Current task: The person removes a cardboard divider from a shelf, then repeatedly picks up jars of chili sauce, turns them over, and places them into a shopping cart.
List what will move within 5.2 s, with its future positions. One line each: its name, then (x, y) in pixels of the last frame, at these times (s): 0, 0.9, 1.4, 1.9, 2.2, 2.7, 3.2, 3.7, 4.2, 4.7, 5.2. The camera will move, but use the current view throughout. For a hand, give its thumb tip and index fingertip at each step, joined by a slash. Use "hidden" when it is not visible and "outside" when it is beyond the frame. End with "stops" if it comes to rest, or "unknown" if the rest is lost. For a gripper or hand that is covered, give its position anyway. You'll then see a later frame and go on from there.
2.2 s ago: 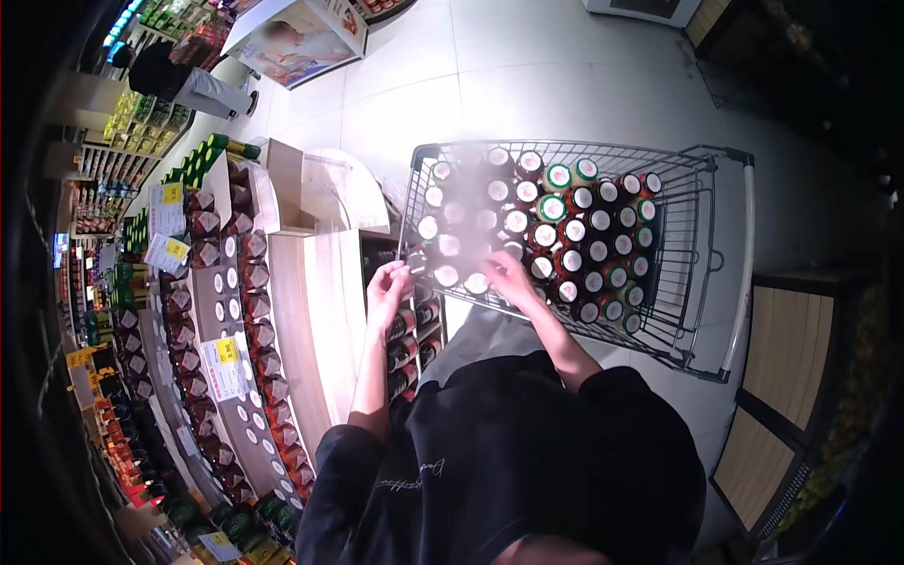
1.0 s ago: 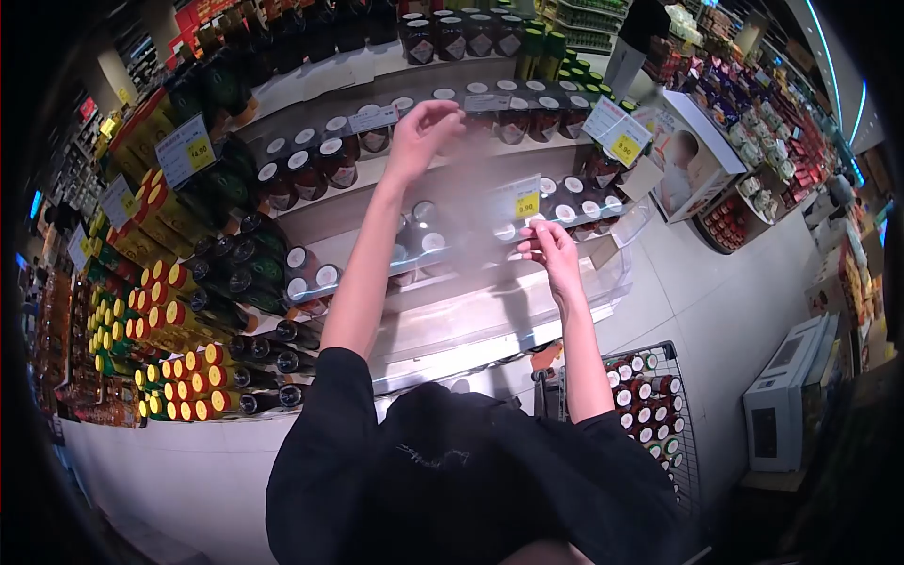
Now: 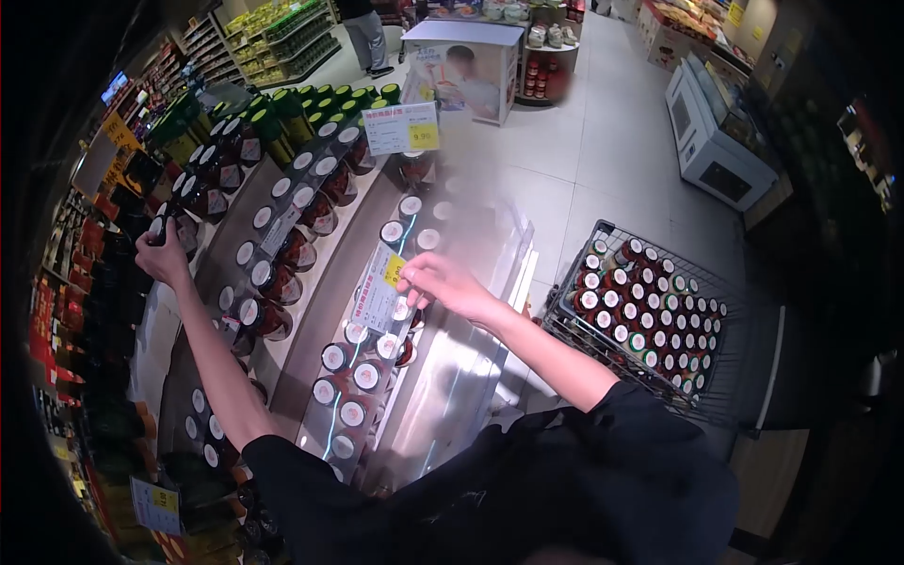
chili sauce jar with white-topped lid: (175, 233) (536, 205) (641, 280) (670, 288) (682, 287) (683, 282) (690, 288) (698, 287) (667, 285) (638, 242) (628, 250)
left hand: (168, 218)/(152, 237) (532, 154)/(495, 156) (645, 238)/(631, 236) (666, 246)/(665, 255) (676, 240)/(678, 247) (680, 238)/(680, 238) (688, 248)/(695, 260) (693, 252)/(697, 269) (667, 268)/(657, 266) (640, 253)/(638, 231) (628, 259)/(629, 239)
right hand: (408, 271)/(403, 274) (592, 211)/(524, 222) (666, 284)/(631, 277) (686, 298)/(661, 287) (702, 296)/(672, 284) (690, 298)/(681, 286) (662, 310)/(701, 294) (677, 310)/(706, 293) (664, 306)/(675, 282) (640, 256)/(646, 240) (634, 254)/(636, 248)

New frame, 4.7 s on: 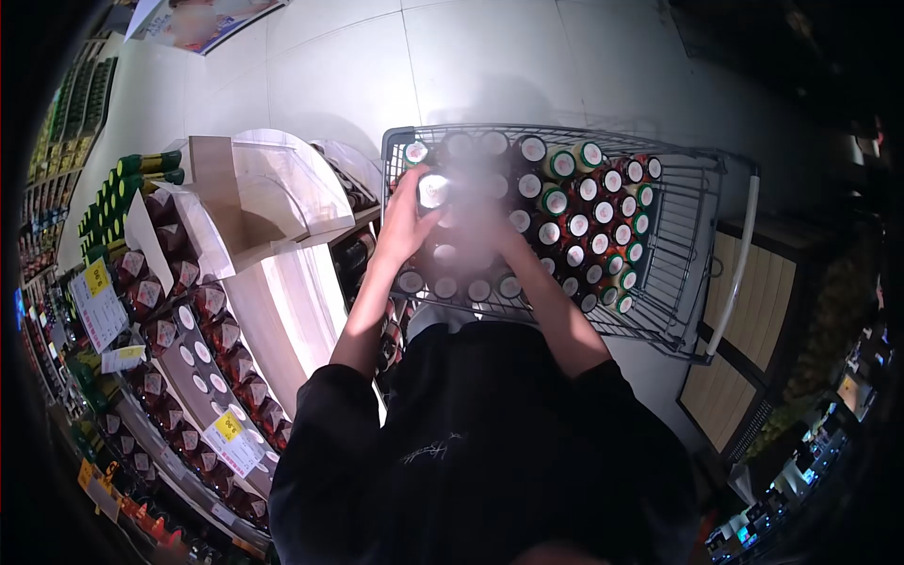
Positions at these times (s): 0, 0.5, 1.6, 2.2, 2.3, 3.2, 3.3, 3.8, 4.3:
chili sauce jar with white-topped lid: (434, 194) (437, 181) (427, 184) (461, 184) (463, 187) (448, 186) (448, 186) (448, 186) hidden
left hand: (444, 209)/(429, 168) (445, 195)/(435, 158) (435, 200)/(423, 161) (460, 202)/(462, 165) (466, 200)/(464, 167) (431, 166)/(440, 166) (425, 168)/(436, 171) (401, 169)/(416, 174) (412, 262)/(411, 253)
right hand: (450, 210)/(454, 171) (450, 183)/(456, 162) (473, 205)/(477, 188) (498, 214)/(499, 201) (497, 213)/(500, 200) (473, 191)/(475, 179) (479, 187)/(481, 174) (502, 216)/(500, 208) (500, 293)/(494, 286)

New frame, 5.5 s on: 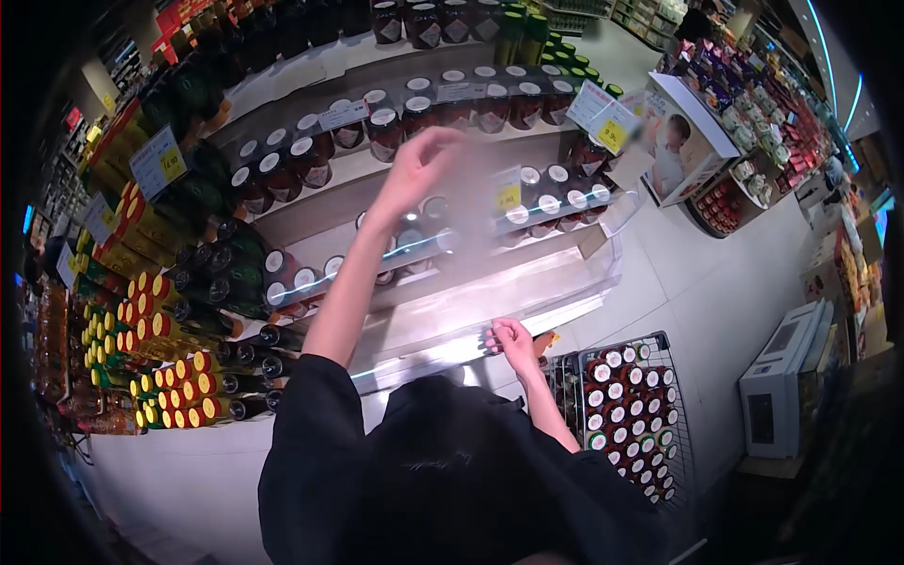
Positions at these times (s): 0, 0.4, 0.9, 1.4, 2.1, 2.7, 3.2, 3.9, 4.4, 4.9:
chili sauce jar with white-topped lid: (387, 23) (386, 16) (385, 19) (417, 36) (461, 210) (477, 225) (488, 232) (561, 256) (680, 349) (667, 375)
left hand: (457, 150)/(462, 141) (395, 9)/(391, 4) (392, 7)/(373, 3) (420, 11)/(404, 22) (488, 171)/(472, 182) (501, 182)/(492, 194) (475, 198)/(502, 198) (539, 211)/(576, 240) (666, 340)/(664, 328) (643, 388)/(648, 367)
right hand: (496, 326)/(493, 324) (494, 328)/(494, 326) (519, 329)/(519, 329) (497, 273)/(493, 271) (512, 241)/(452, 235) (524, 255)/(465, 242) (482, 268)/(520, 252) (515, 295)/(580, 275) (636, 365)/(658, 355) (616, 390)/(630, 380)

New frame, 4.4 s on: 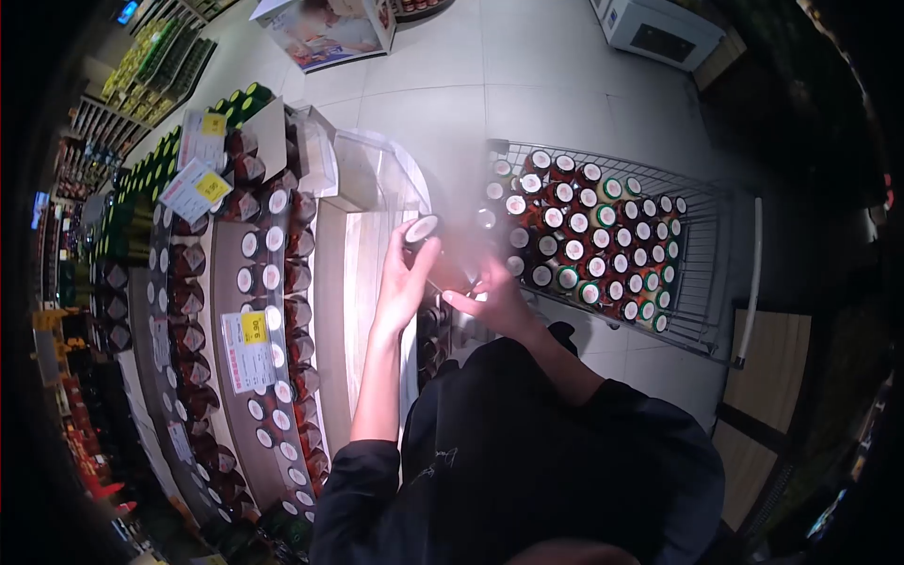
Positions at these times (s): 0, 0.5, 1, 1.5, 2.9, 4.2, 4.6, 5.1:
chili sauce jar with white-topped lid: (441, 254) (496, 230) (500, 165) (512, 163) hidden hidden hidden hidden
chili sauce jar with white-topped lid: (111, 345) (111, 345) (111, 345) (111, 345) (111, 345) (101, 362) (149, 404) (223, 418)
left hand: (435, 241)/(427, 221) (512, 243)/(493, 220) (502, 178)/(495, 150) (511, 176)/(508, 150) (237, 356)/(229, 341) (90, 369)/(89, 379) (123, 415)/(123, 400) (184, 425)/(182, 415)
right hand: (447, 299)/(460, 244) (504, 263)/(507, 230) (519, 172)/(520, 156) (533, 186)/(532, 174) (273, 345)/(272, 338) (207, 401)/(211, 395) (186, 416)/(194, 425) (233, 414)/(226, 450)

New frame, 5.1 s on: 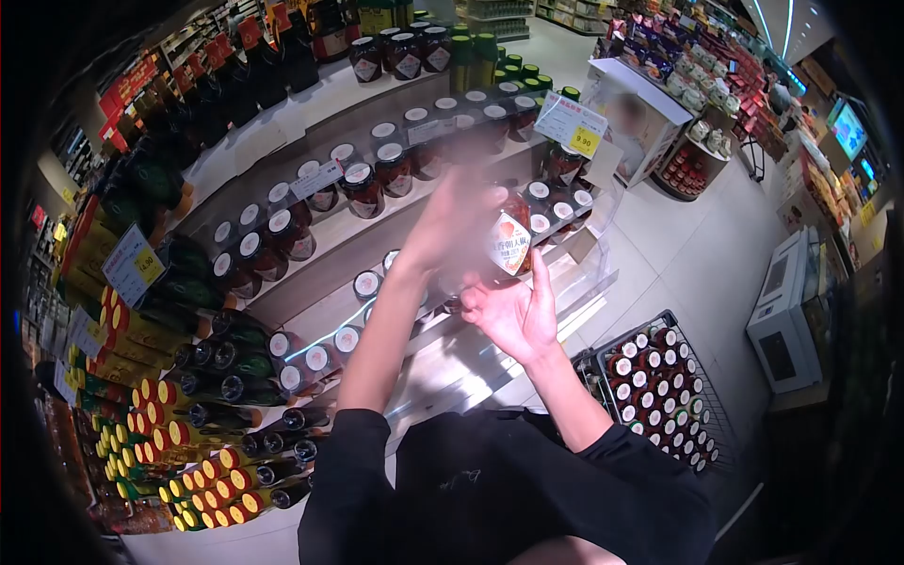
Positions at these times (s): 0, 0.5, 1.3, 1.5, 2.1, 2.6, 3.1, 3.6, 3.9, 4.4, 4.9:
chili sauce jar with white-topped lid: (504, 237) (525, 242) (516, 266) (521, 268) (594, 264) (645, 324) (675, 339) (671, 339) (663, 338) (655, 341) (655, 341)
left hand: (500, 192)/(483, 184) (477, 200)/(509, 190) (477, 217)/(536, 213) unknown
right hand: (539, 250)/(477, 252) (536, 278)/(531, 249) (496, 308)/(552, 277) (498, 310)/(553, 279) (616, 279)/(588, 262) (649, 344)/(628, 331) (660, 369)/(650, 355) (661, 363)/(653, 355) (667, 368)/(654, 364) (660, 382)/(647, 383) (621, 410)/(621, 409)

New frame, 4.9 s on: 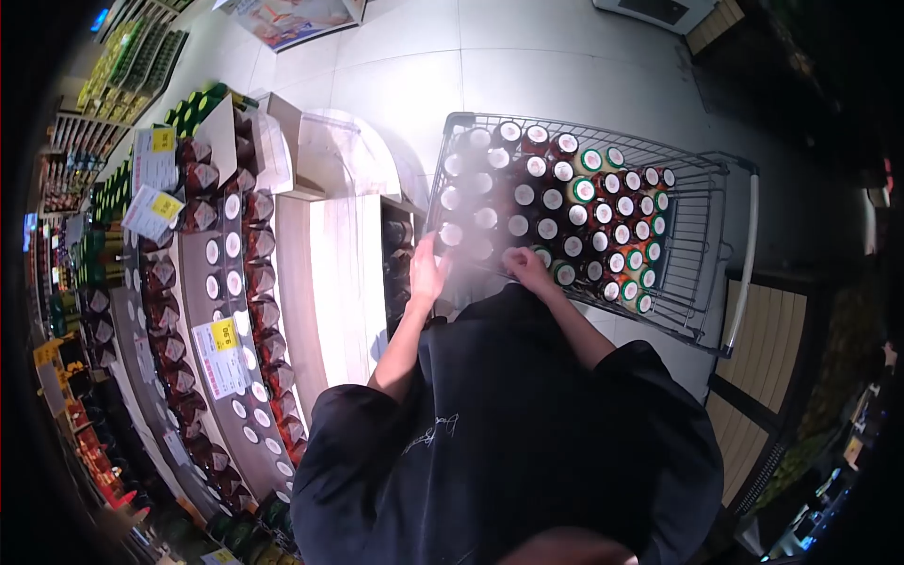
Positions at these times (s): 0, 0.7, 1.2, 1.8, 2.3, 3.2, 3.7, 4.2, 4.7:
wire shopping cart: (582, 223) (582, 223) (582, 223) (582, 223) (582, 223) (578, 211) (576, 208) (571, 199) (552, 198)
left hand: (448, 253)/(435, 231) (448, 256)/(433, 222) (457, 252)/(437, 220) (454, 254)/(436, 223) (451, 275)/(440, 253) (475, 258)/(474, 242) (461, 238)/(462, 235) (455, 216)/(451, 210) (468, 225)/(460, 203)
right hand: (503, 261)/(506, 256) (511, 270)/(518, 265) (519, 273)/(521, 265) (516, 263)/(519, 253) (510, 273)/(519, 264) (614, 319)/(624, 312) (601, 316)/(613, 312) (587, 300)/(603, 298) (563, 293)/(577, 294)

